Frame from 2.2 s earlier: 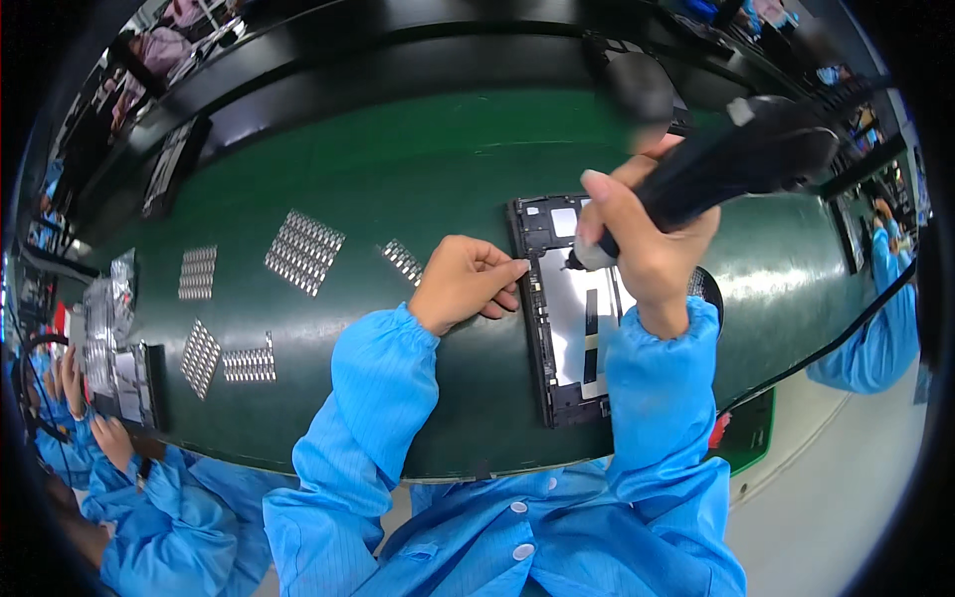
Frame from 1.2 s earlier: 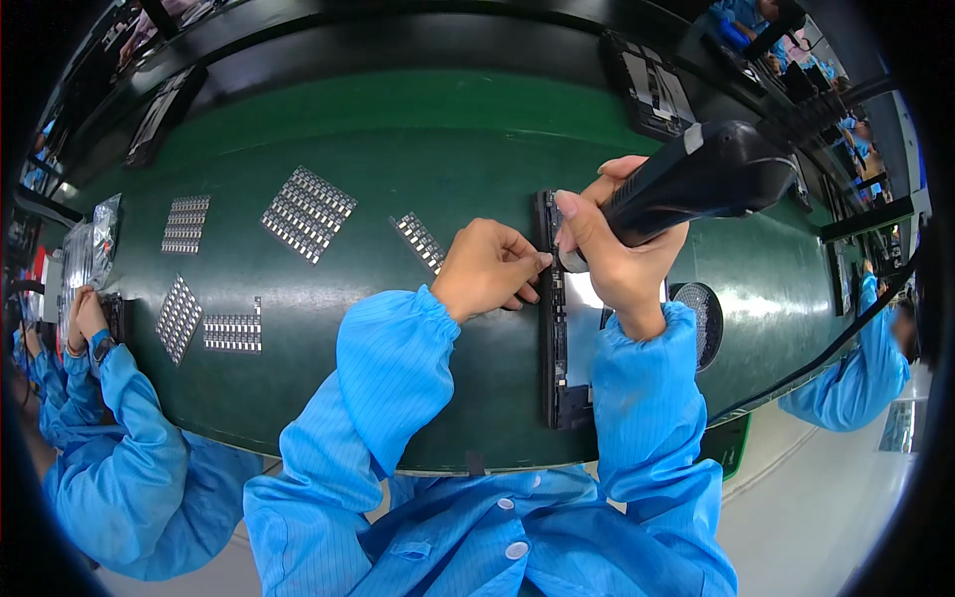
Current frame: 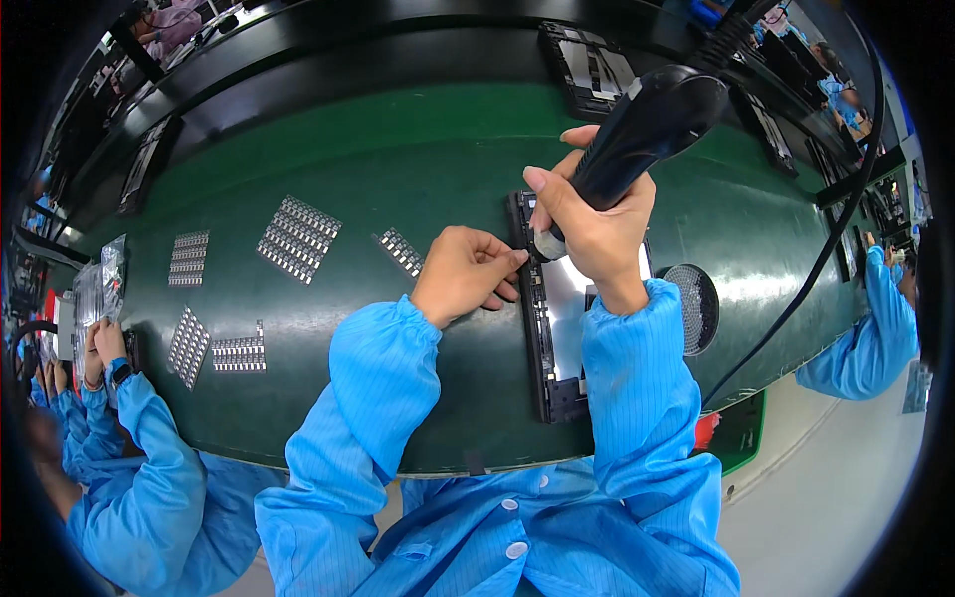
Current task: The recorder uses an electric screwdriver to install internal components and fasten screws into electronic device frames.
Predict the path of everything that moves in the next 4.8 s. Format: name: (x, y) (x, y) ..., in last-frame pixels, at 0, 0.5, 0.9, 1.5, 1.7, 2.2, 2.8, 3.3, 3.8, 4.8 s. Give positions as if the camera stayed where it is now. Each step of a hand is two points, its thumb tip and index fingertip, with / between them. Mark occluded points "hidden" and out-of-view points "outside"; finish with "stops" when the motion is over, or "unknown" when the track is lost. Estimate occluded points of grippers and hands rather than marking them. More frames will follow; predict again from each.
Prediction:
black electric screwdriver: (634, 145) (632, 146) (775, 232) (710, 243) (667, 250) (610, 262) (696, 224) (738, 232) (748, 237) (763, 241)
black tablet frame with silver panels: (582, 303) (582, 303) (587, 299) (437, 104) (397, 70) (348, 82) stops
black tablet frame with silver panels: (589, 70) (589, 70) (589, 70) (589, 70) (589, 70) (586, 62) (577, 194) (570, 283) stops
narrow strip of small metal clips: (400, 251) (400, 251) (400, 251) (400, 251) (400, 251) (400, 251) (400, 251) (400, 251) (422, 274) (410, 279)
left hand: (524, 255)/(514, 270) (521, 250)/(513, 265) (597, 423)/(608, 394) (440, 164)/(433, 140) (422, 125)/(420, 114) (510, 108)/(531, 79) (492, 286)/(519, 231) (397, 289)/(399, 263) (391, 277)/(377, 258) (486, 300)/(480, 299)
right hand: (534, 174)/(561, 136) (532, 174)/(560, 136) (713, 203)/(743, 181) (627, 253)/(652, 216) (604, 265)/(628, 239) (586, 286)/(610, 248) (651, 231)/(674, 228) (679, 222)/(714, 190) (688, 234)/(727, 193) (697, 233)/(721, 216)

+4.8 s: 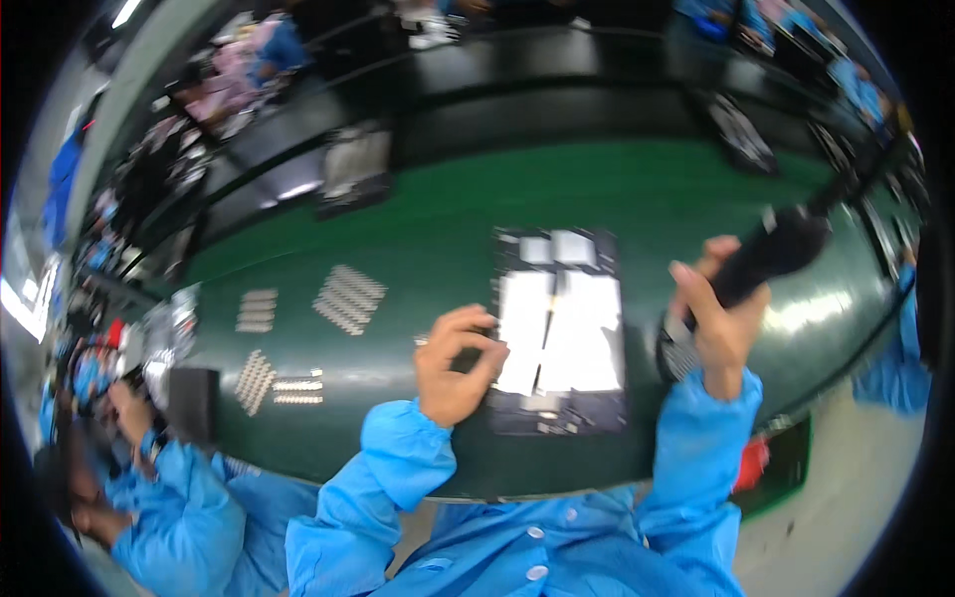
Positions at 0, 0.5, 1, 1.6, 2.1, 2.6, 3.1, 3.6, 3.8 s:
black electric screwdriver: (754, 266) (803, 301) (789, 297) (776, 293) (772, 288) (740, 283) (619, 213) (614, 213) (585, 205)
left hand: (499, 348)/(491, 347) (554, 358)/(545, 361) (568, 385)/(560, 389) (574, 398)/(571, 402) (478, 353)/(477, 345) (524, 307)/(523, 305) (530, 301)/(530, 296) (534, 303)/(527, 302) (534, 303)/(527, 306)
right hand: (680, 270)/(708, 247) (738, 293)/(763, 277) (711, 296)/(735, 276) (697, 296)/(722, 273) (690, 294)/(712, 273) (638, 287)/(680, 240) (536, 242)/(561, 212) (532, 242)/(557, 206) (498, 245)/(520, 208)

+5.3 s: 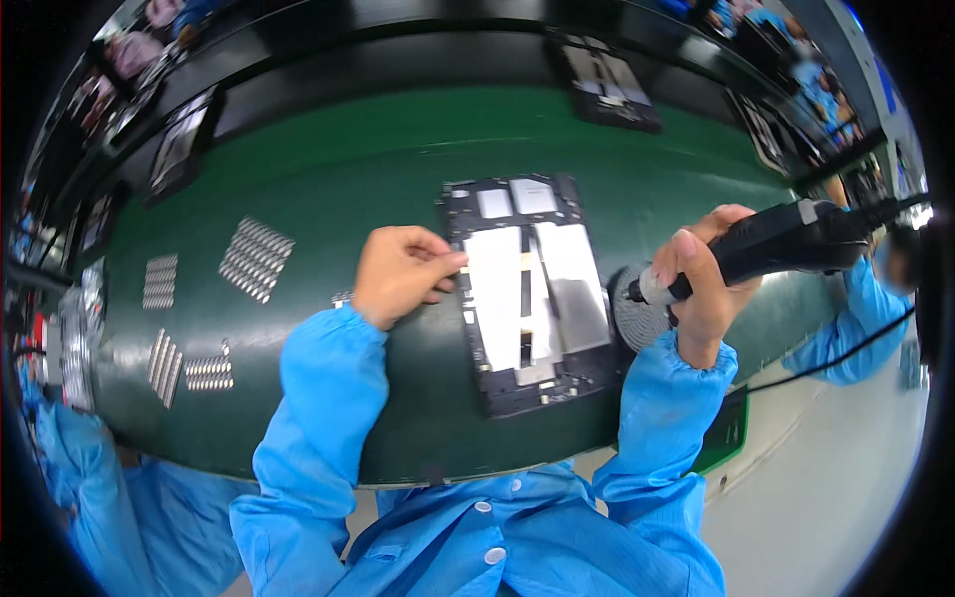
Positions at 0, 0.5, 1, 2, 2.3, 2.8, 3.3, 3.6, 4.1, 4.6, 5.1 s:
black electric screwdriver: (764, 246) (749, 250) (738, 244) (562, 124) (550, 124) (561, 123) (557, 123) (555, 122) (551, 122) (525, 116) (508, 113)
left hand: (464, 259)/(451, 262) (451, 256)/(436, 260) (450, 257)/(436, 261) (461, 250)/(458, 255) (461, 250)/(460, 257) (462, 259)/(460, 259) (471, 267)/(463, 259) (470, 270)/(463, 259) (432, 260)/(426, 247) stops
right hand: (677, 236)/(715, 197) (669, 242)/(695, 222) (660, 240)/(686, 221) (448, 164)/(476, 127) stops

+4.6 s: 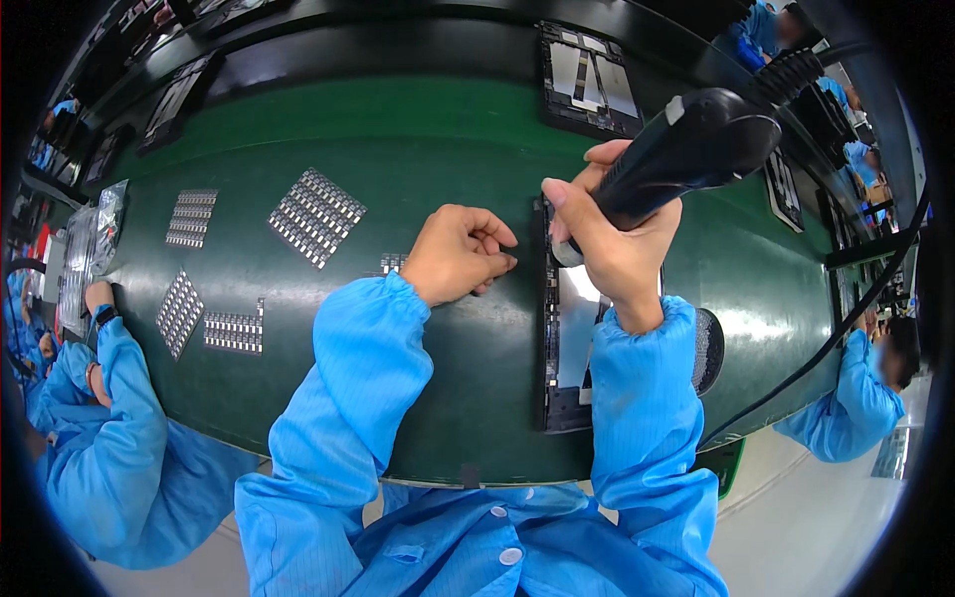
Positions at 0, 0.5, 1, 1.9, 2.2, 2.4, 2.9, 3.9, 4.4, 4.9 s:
black electric screwdriver: (671, 161) (652, 150) (781, 243) (658, 276) (659, 290) (646, 280) (669, 223) (752, 287) (750, 287) (806, 326)
black tablet frame with silver panels: (592, 312) (592, 312) (563, 309) (588, 91) (490, 73) stops
black tablet frame with silver panels: (588, 81) (588, 81) (588, 81) (588, 81) (573, 76) (552, 68) (585, 82) (590, 319) stops
narrow strip of small metal clips: (394, 264) (394, 264) (394, 264) (394, 264) (394, 264) (394, 264) (394, 264) (404, 269) (419, 282) (406, 265)
left hand: (511, 265)/(506, 251) (505, 260)/(502, 247) (546, 437)/(574, 408) (623, 154)/(627, 133) (501, 110)/(539, 74) (481, 101)/(510, 66) (513, 73)/(535, 41) (374, 282)/(367, 262) (397, 293)/(384, 274) (371, 286)/(360, 276)
right hand: (554, 187)/(583, 156) (543, 176)/(575, 152) (794, 270)/(710, 187) (683, 323)/(613, 304) (678, 345)/(628, 314) (659, 339)/(618, 297) (644, 273)/(670, 248) (698, 274)/(739, 239) (688, 286)/(722, 247) (748, 308)/(767, 297)

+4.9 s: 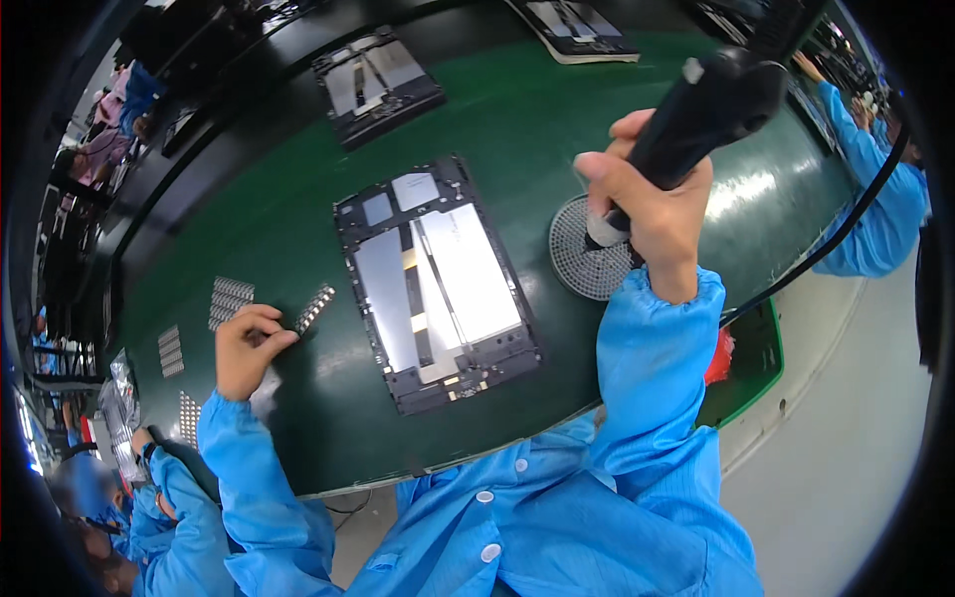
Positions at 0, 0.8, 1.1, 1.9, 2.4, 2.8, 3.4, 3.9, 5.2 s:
black electric screwdriver: (689, 134) (696, 138) (686, 136) (705, 168) (465, 132) (435, 135) (395, 136) (378, 145) (384, 137)
left hand: (289, 339)/(278, 336) (469, 308)/(452, 318) (480, 306)/(463, 314) (379, 286)/(375, 280) (404, 262)/(403, 262) (409, 263)/(389, 256) (402, 281)/(398, 266) (406, 286)/(401, 275) (399, 262)/(396, 265)
right hand: (577, 165)/(609, 136) (600, 157)/(625, 134) (593, 157)/(617, 136) (618, 161)/(660, 108) (369, 206)/(392, 151) (362, 208)/(377, 168) (327, 211)/(341, 153) (312, 232)/(319, 181) (322, 228)/(326, 183)

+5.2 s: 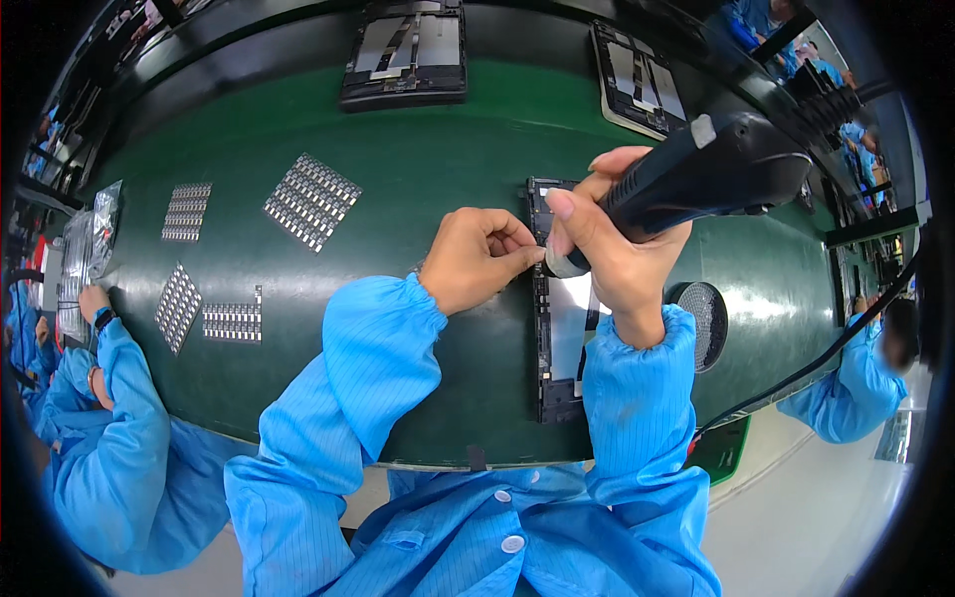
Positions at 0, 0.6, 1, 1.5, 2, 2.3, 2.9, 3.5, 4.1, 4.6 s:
black electric screwdriver: (689, 182) (680, 194) (810, 277) (802, 308) (785, 278) (784, 277) (812, 282) (755, 231) (701, 168) (693, 161)
right hand: (553, 199)/(588, 162) (539, 212)/(574, 174) (733, 259)/(778, 198) (755, 278)/(772, 274) (735, 253)/(750, 248) (730, 253)/(747, 247) (763, 249)/(788, 227) (642, 216)/(686, 170) (581, 173)/(612, 136) (575, 175)/(604, 140)

